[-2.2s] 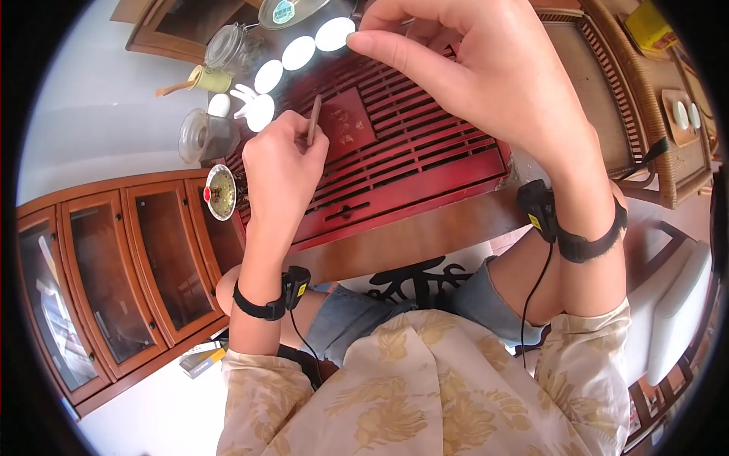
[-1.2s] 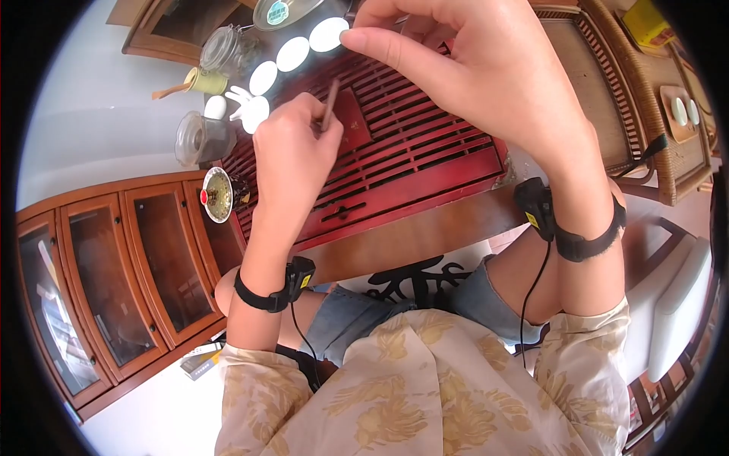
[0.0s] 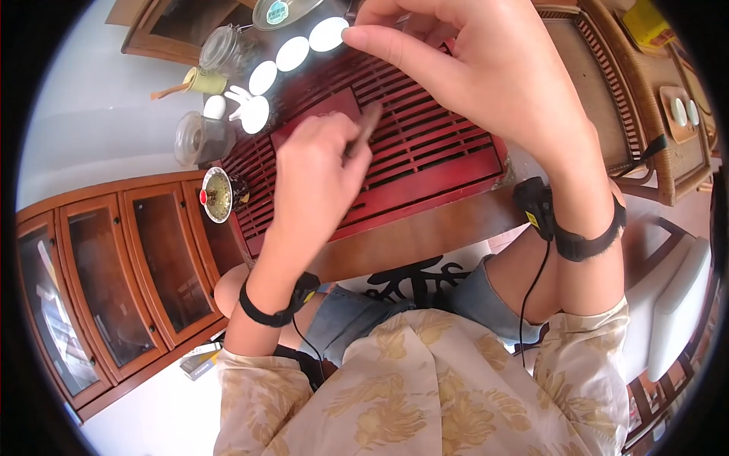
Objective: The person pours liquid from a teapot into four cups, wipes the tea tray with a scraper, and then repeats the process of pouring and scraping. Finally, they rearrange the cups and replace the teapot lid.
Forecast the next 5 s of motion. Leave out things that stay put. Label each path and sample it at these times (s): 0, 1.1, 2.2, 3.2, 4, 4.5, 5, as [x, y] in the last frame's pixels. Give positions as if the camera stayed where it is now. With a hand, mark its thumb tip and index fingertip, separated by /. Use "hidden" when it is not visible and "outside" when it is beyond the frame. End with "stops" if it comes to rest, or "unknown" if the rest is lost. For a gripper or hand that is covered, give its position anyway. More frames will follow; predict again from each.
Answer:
brown tea tray scraper: [363, 130] [343, 173] [313, 193] [270, 137] [274, 138] [288, 138] [294, 156]
left hand: [359, 139]/[349, 137] [325, 192]/[330, 164] [298, 202]/[302, 187] [263, 150]/[260, 137] [268, 154]/[264, 141] [278, 156]/[276, 141] [279, 167]/[278, 152]
right hand: [359, 39]/[372, 28] [350, 45]/[360, 35] [342, 47]/[353, 35] [346, 52]/[357, 40] [343, 61]/[353, 49] [353, 58]/[363, 47] [345, 62]/[355, 48]

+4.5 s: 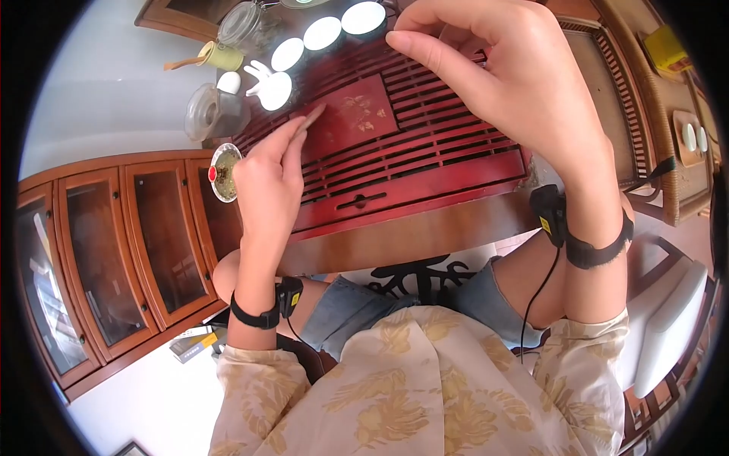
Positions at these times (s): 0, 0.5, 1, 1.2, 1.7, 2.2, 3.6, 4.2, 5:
brown tea tray scraper: [310, 119] [316, 138] [307, 138] [298, 123] [300, 129] [301, 131] [326, 151] [316, 122] [331, 119]
left hand: [298, 136]/[297, 121] [298, 148]/[298, 132] [290, 147]/[289, 132] [286, 139]/[286, 126] [287, 143]/[285, 130] [285, 147]/[286, 133] [313, 169]/[283, 138] [370, 300]/[379, 291] [364, 298]/[356, 291]
right hand: [407, 41]/[416, 31] [404, 41]/[413, 30] [403, 46]/[413, 37] [402, 45]/[409, 34] [398, 44]/[405, 33] [399, 45]/[404, 33] [352, 153]/[325, 131] [348, 113]/[309, 111] [355, 109]/[329, 110]

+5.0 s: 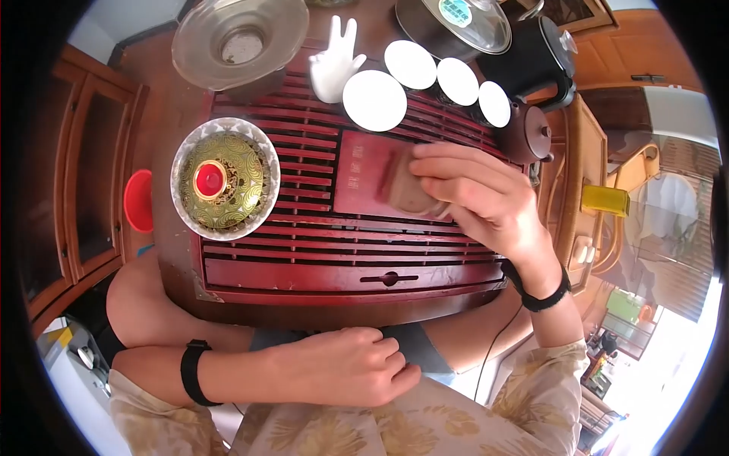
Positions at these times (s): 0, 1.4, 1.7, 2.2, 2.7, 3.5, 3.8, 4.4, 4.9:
brown tea tray scraper: [415, 186] [364, 178] [352, 175] [394, 179] [427, 184] [455, 184] [452, 201] [402, 203] [401, 216]
left hand: [380, 374]/[379, 370] [376, 376]/[393, 366] [377, 376]/[390, 367] [375, 376]/[397, 364] [379, 376]/[379, 373] [373, 376]/[395, 366] [378, 375]/[382, 372] stops
right hand: [447, 194]/[435, 185] [390, 188]/[384, 178] [383, 189]/[381, 177] [423, 194]/[423, 184] [457, 202]/[450, 189] [483, 205]/[475, 188] [478, 221]/[473, 208] [442, 217]/[434, 207] [431, 230]/[426, 220]

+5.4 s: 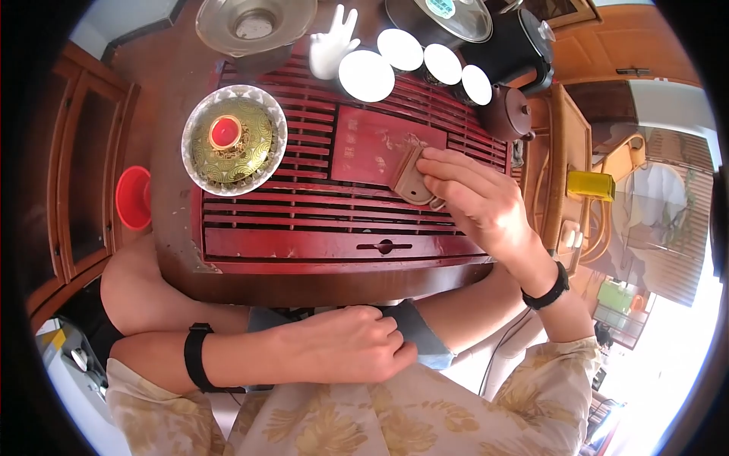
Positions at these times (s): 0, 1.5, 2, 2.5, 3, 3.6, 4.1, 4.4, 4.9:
brown tea tray scraper: [415, 178] [348, 142] [359, 157] [365, 167] [348, 168] [358, 147] [366, 144] [442, 158] [448, 171]
right hand: [443, 194]/[434, 180] [377, 149]/[374, 145] [386, 162]/[385, 157] [391, 179]/[385, 168] [381, 173]/[379, 168] [394, 153]/[388, 146] [400, 153]/[393, 143] [465, 171]/[456, 157] [470, 189]/[464, 174]

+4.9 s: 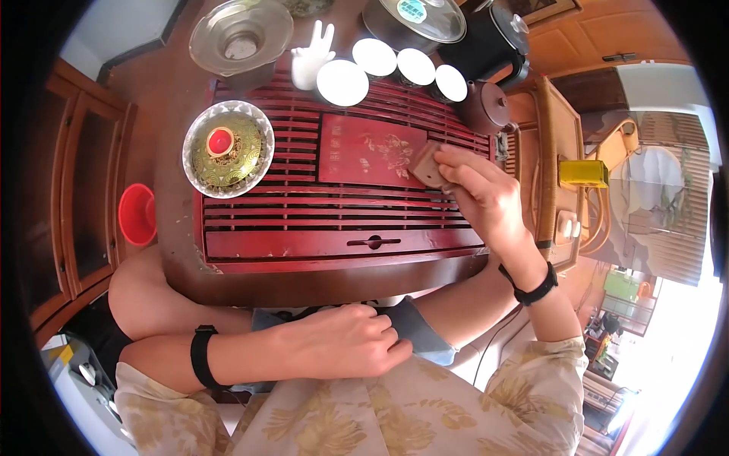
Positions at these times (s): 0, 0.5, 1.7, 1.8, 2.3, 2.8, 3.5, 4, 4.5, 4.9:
brown tea tray scraper: [429, 166] [406, 147] [398, 158] [366, 154] [408, 182] [464, 202] [455, 248] [442, 152] [436, 204] [433, 155]
left hand: [375, 348]/[373, 346] [373, 349]/[386, 341] [373, 351]/[386, 344] [375, 350]/[382, 345] [372, 352]/[386, 344] [378, 348]/[394, 342] [440, 257]/[451, 222] [439, 160]/[433, 153] [418, 213]/[434, 200] [417, 166]/[428, 153]
right hand: [453, 182]/[444, 168] [435, 165]/[424, 148] [430, 175]/[421, 162] [399, 168]/[387, 156] [434, 193]/[430, 187] [480, 214]/[475, 195] [470, 255]/[473, 239] [562, 172]/[552, 160] [565, 175]/[558, 161] [559, 171]/[552, 157]

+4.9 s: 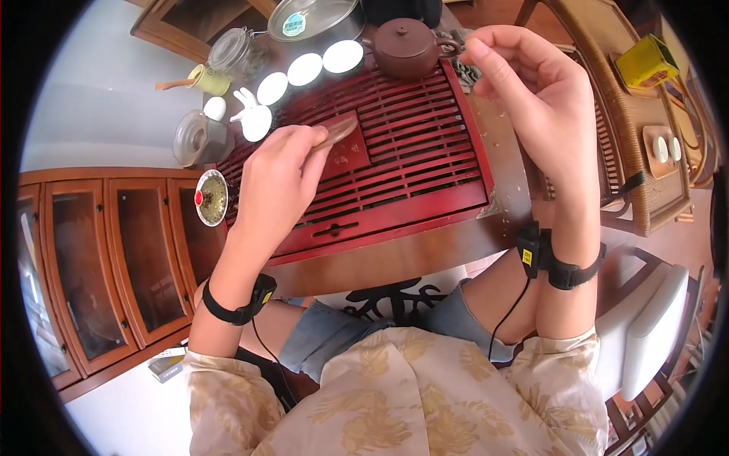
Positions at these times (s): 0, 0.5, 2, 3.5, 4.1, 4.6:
brown tea tray scraper: [334, 135] [362, 206] [341, 267] [327, 247] [403, 122] [425, 114]
left hand: [323, 152]/[320, 137] [342, 226]/[344, 210] [319, 276]/[318, 264] [313, 264]/[309, 254] [389, 146]/[387, 132] [408, 135]/[409, 125]
right hand: [472, 51]/[469, 42] [470, 50]/[466, 44] [456, 53]/[451, 49] [449, 63]/[446, 53] [485, 56]/[482, 50] [482, 53]/[478, 47]

